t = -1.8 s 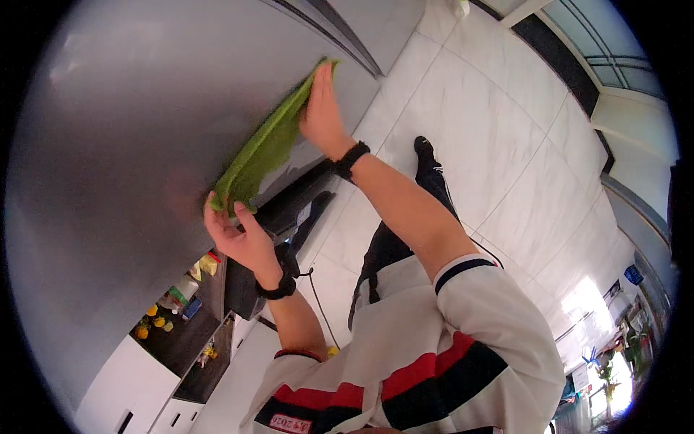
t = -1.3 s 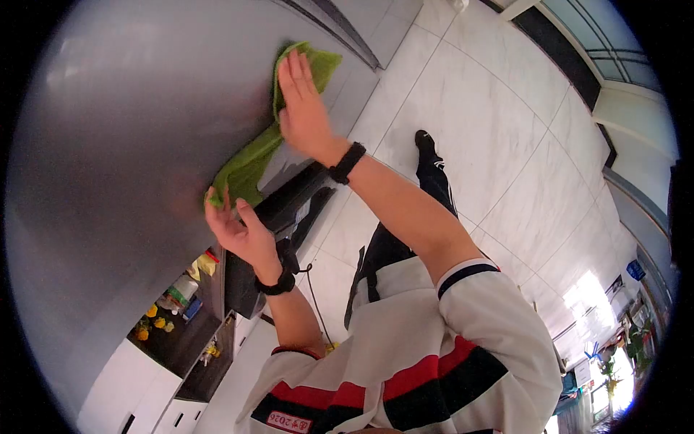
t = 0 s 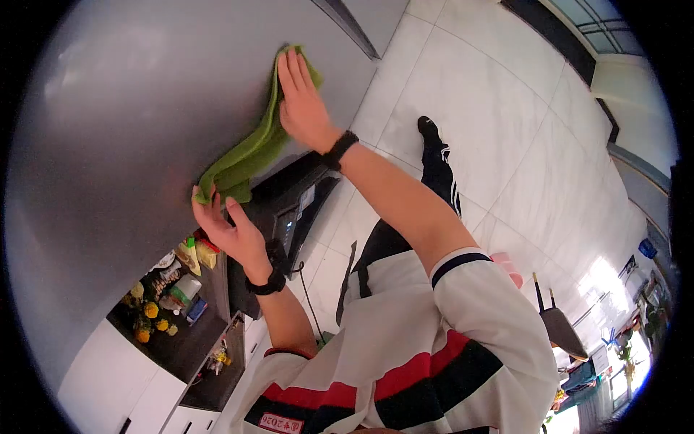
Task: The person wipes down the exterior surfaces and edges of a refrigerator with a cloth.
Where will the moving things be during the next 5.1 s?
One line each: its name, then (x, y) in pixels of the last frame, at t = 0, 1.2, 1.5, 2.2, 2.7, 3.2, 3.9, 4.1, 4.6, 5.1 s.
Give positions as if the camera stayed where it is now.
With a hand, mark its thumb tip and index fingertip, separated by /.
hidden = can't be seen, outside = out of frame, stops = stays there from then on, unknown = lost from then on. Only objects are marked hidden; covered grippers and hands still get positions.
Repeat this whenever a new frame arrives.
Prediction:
green cleaning cloth: (264, 141) (283, 104) (285, 87) (287, 92) (277, 117) (272, 137) (277, 118) (276, 129) (281, 118) (283, 102)
left hand: (227, 200)/(198, 187) (258, 151)/(223, 139) (254, 148)/(220, 137) (257, 139)/(224, 127) (261, 166)/(228, 156) (254, 195)/(224, 184) (259, 183)/(229, 169) (260, 178)/(228, 163) (261, 165)/(228, 152) (265, 143)/(228, 132)
right hand: (285, 99)/(283, 57) (305, 108)/(315, 63) (316, 66)/(328, 27) (317, 76)/(324, 38) (301, 108)/(314, 67) (303, 108)/(312, 69) (311, 89)/(321, 51) (307, 107)/(313, 67) (312, 97)/(317, 61) (313, 92)/(318, 55)

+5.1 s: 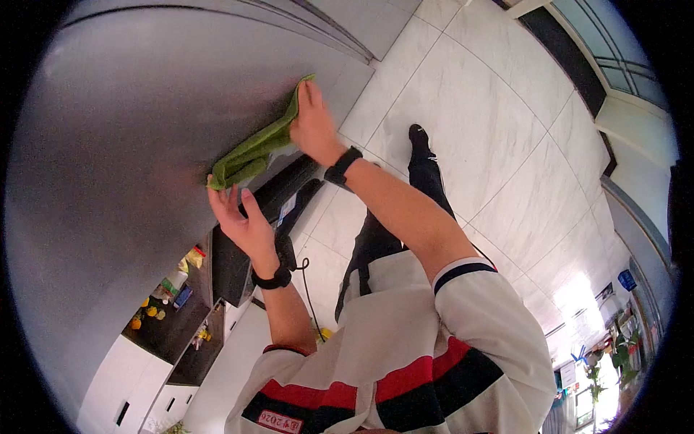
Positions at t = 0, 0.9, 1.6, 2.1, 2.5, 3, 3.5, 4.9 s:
green cleaning cloth: (264, 142) (269, 112) (260, 154) (271, 61) (217, 10) hidden outside outside
left hand: (244, 191)/(211, 178) (243, 170)/(212, 160) (250, 195)/(234, 183) (211, 125)/(174, 107) (183, 114)/(132, 100) (124, 76)/(64, 95) (275, 11)/(212, 16) outside/(238, 20)
right hand: (296, 123)/(303, 84) (294, 87)/(319, 43) (272, 139)/(261, 116) (337, 40)/(352, 5) outside unknown

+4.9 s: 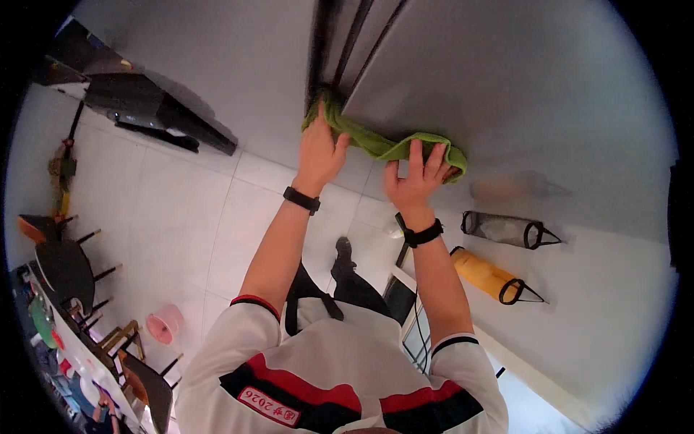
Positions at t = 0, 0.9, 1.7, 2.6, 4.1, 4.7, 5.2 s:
green cleaning cloth: (382, 146) (374, 129) (374, 142) (373, 143) (421, 92) (446, 86) (439, 72)
left hand: (348, 134)/(320, 103) (376, 115)/(333, 62) (367, 123)/(334, 76) (362, 134)/(322, 90) (427, 66)/outside (449, 58)/outside (427, 82)/outside
right hand: (396, 157)/(409, 139) (391, 159)/(409, 136) (389, 153)/(407, 129) (386, 153)/(403, 129) (405, 121)/(452, 83) (430, 113)/(479, 75) (435, 91)/(485, 57)

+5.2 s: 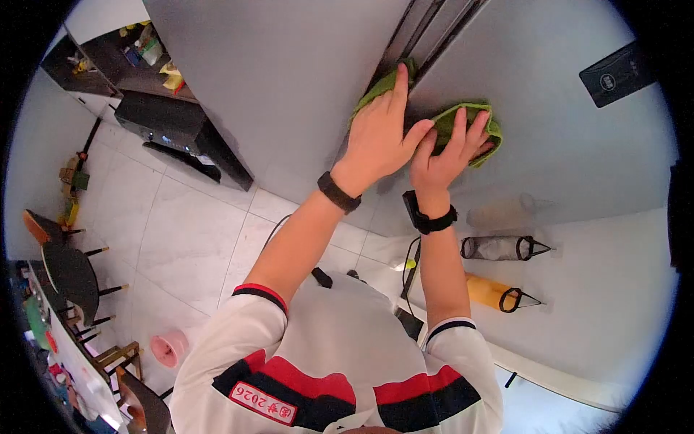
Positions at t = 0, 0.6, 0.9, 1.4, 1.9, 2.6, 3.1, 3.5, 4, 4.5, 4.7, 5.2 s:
green cleaning cloth: (436, 118) (433, 111) (403, 143) (384, 173) (389, 173) (388, 173) (400, 169) (393, 172) (391, 181) (387, 175) stops
left hand: (430, 125)/(398, 67) (437, 120)/(408, 59) (398, 148)/(371, 108) (369, 172)/(350, 150) (379, 161)/(357, 130) (375, 169)/(345, 147) (406, 140)/(369, 97) (380, 161)/(349, 136) (364, 175)/(352, 156) (371, 172)/(351, 148) (367, 176)/(347, 153) (373, 169)/(344, 146)
right hand: (434, 130)/(459, 108) (422, 126)/(443, 104) (401, 147)/(414, 128) (390, 174)/(400, 156) (410, 179)/(413, 160) (405, 180)/(402, 163) (414, 180)/(416, 161) (410, 180)/(413, 162) (410, 189)/(412, 171) (401, 180)/(404, 162) (397, 182)/(398, 163) (396, 183)/(396, 164)

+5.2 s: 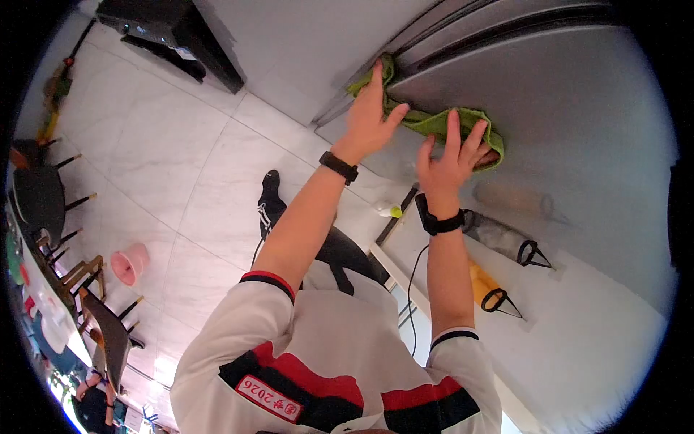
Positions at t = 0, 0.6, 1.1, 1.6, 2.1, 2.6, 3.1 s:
green cleaning cloth: (423, 122) (419, 147) (431, 143) (429, 130) (427, 134) (419, 125) (440, 87)
left hand: (407, 106)/(375, 61) (348, 128)/(347, 118) (353, 105)/(349, 95) (381, 99)/(359, 74) (401, 104)/(372, 65) (388, 96)/(359, 81) (459, 97)/(430, 27)
right hand: (435, 135)/(449, 112) (448, 155)/(464, 136) (462, 166)/(485, 152) (444, 151)/(458, 131) (439, 147)/(452, 126) (431, 146)/(444, 121) (437, 138)/(454, 115)

